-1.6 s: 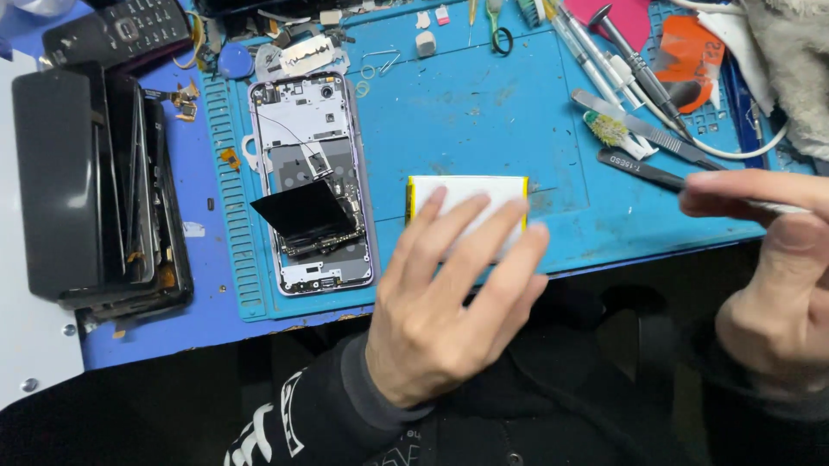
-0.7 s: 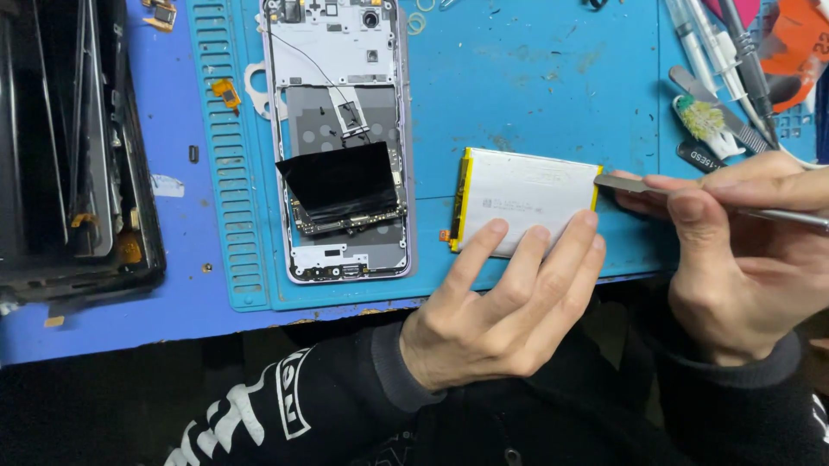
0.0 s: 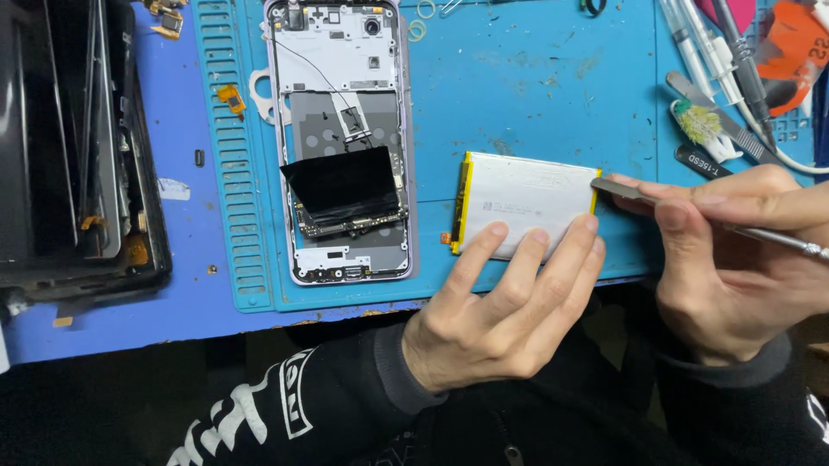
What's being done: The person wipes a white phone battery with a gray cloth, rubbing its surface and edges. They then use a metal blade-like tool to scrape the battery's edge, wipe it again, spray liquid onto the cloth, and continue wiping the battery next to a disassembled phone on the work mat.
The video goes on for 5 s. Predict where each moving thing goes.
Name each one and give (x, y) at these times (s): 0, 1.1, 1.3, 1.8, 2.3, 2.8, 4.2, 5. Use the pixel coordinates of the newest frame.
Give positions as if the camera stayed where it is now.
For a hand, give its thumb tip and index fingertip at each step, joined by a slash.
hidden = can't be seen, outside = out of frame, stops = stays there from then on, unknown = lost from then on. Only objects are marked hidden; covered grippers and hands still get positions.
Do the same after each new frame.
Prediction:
metal blade scraping tool: (725, 223) (729, 202) (730, 210) (734, 210) (730, 210) (720, 213) (707, 213) (703, 208)
right hand: (672, 192)/(681, 204) (668, 177)/(665, 189) (670, 176)/(684, 189) (677, 184)/(671, 200) (675, 186)/(678, 201) (661, 178)/(679, 184) (645, 181)/(656, 199) (646, 194)/(650, 196)

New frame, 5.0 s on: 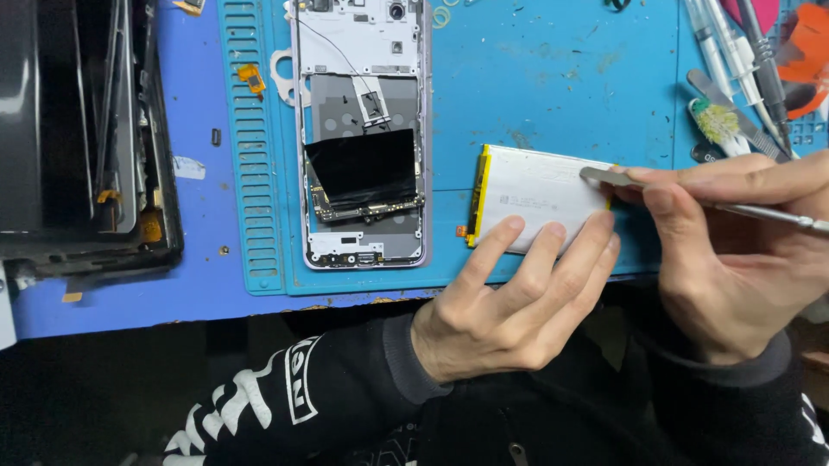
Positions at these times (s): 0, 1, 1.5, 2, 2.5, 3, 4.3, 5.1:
white phone battery with yellow edges: (544, 201) (545, 200) (546, 201) (556, 199) (566, 199) (567, 199) (544, 195) (548, 206)
metal blade scraping tool: (719, 205) (724, 202) (722, 206) (750, 217) (788, 216) (815, 227) (749, 196) (736, 214)
left hand: (574, 273)/(603, 235) (577, 275)/(608, 236) (574, 274)/(606, 237) (581, 283)/(605, 242) (600, 290)/(635, 243) (599, 291)/(637, 246) (574, 274)/(614, 229) (573, 287)/(602, 243)
right hand: (662, 189)/(665, 192) (660, 177)/(666, 181) (658, 186)/(670, 187) (675, 174)/(715, 186) (668, 192)/(704, 190) (696, 192)/(736, 199) (687, 170)/(737, 169) (685, 194)/(700, 200)

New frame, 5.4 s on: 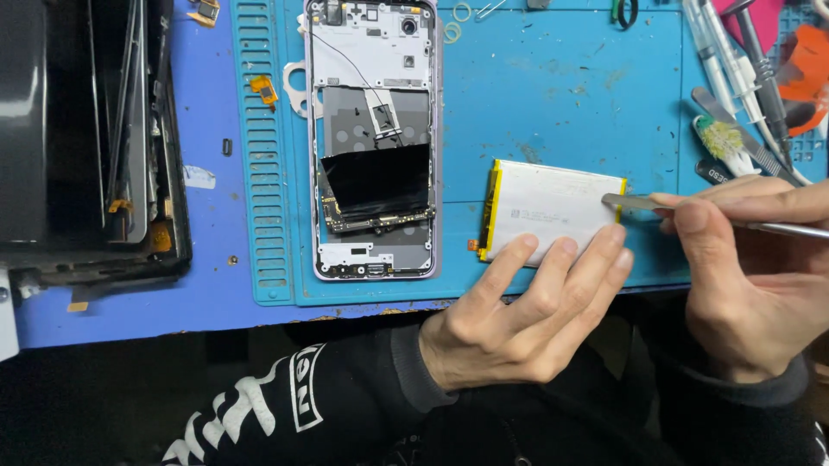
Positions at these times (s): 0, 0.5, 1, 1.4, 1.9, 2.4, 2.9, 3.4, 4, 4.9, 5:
metal blade scraping tool: (741, 224) (728, 226) (713, 221) (721, 230) (729, 227) (728, 228) (713, 222) (716, 224) (718, 223) (711, 219) (721, 225)
right hand: (692, 194)/(709, 211) (676, 206)/(703, 211) (649, 198)/(696, 208) (666, 214)/(677, 220) (668, 204)/(695, 212) (670, 202)/(711, 213) (649, 199)/(698, 211) (649, 199)/(701, 212) (656, 203)/(696, 207) (644, 192)/(696, 207) (664, 199)/(711, 209)

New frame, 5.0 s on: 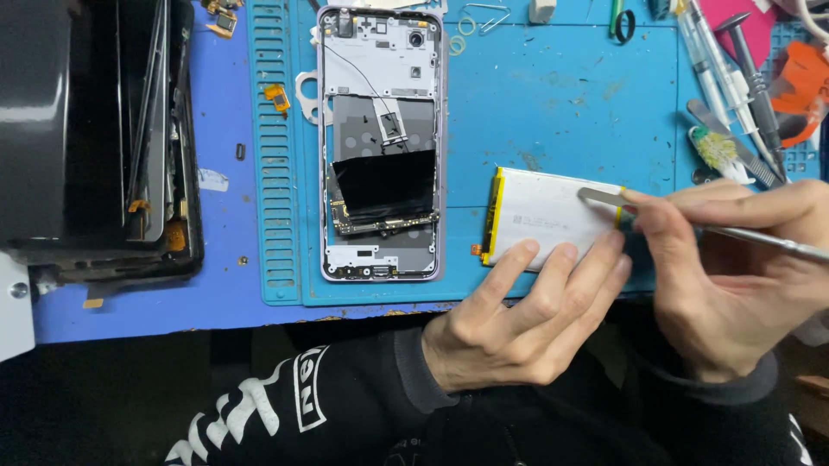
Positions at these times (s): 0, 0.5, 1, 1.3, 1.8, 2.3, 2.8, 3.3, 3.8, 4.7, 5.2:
metal blade scraping tool: (712, 229) (703, 224) (726, 234) (724, 235) (711, 256) (699, 243) (704, 239) (726, 233) (720, 232) (713, 234) (701, 224)
right hand: (658, 204)/(703, 214) (640, 200)/(691, 215) (673, 216)/(678, 225) (671, 214)/(705, 217) (657, 223)/(668, 233) (638, 212)/(687, 225) (641, 207)/(690, 223) (674, 218)/(699, 232) (662, 213)/(708, 217) (656, 207)/(708, 219) (640, 196)/(689, 211)

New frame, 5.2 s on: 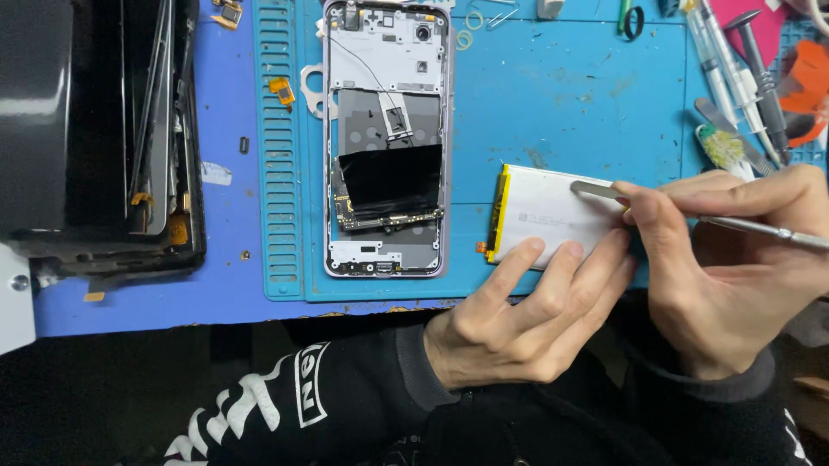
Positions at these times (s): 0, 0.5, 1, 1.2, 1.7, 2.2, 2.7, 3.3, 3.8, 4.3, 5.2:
white phone battery with yellow edges: (560, 221) (565, 219) (560, 218) (560, 218) (561, 219) (563, 220) (560, 219) (559, 219) (561, 219) (566, 216) (575, 212)
metal blade scraping tool: (711, 220) (733, 221) (723, 222) (701, 214) (696, 225) (711, 232) (700, 233) (696, 235) (677, 228) (684, 230) (815, 150)
left hand: (587, 296)/(621, 250) (588, 299)/(623, 253) (588, 295)/(619, 253) (583, 294)/(619, 249) (583, 297)/(617, 247) (592, 300)/(618, 255) (581, 298)/(616, 250) (580, 299)/(614, 253) (580, 293)/(605, 251) (592, 294)/(603, 252) (597, 303)/(645, 262)
right hand: (650, 191)/(699, 207) (679, 204)/(688, 220) (669, 198)/(701, 200) (642, 195)/(686, 205) (646, 205)/(672, 209) (662, 215)/(710, 231) (645, 207)/(695, 221) (650, 205)/(695, 220) (620, 199)/(671, 215) (631, 198)/(680, 202) (729, 123)/(757, 95)

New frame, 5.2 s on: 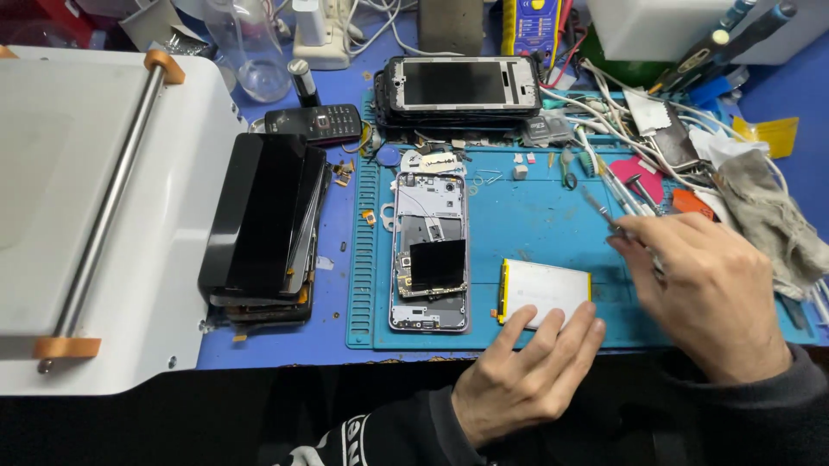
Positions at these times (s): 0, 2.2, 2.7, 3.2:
white phone battery with yellow edges: (545, 295) (499, 328) stops
metal blade scraping tool: (635, 242) (513, 249) stops
gray cloth: (772, 214) (510, 464) outside (46, 404)
left hand: (574, 357)/(594, 322) outside outside (11, 391)/(111, 359)
right hand: (616, 241)/(624, 227) (572, 415)/(530, 363) unknown

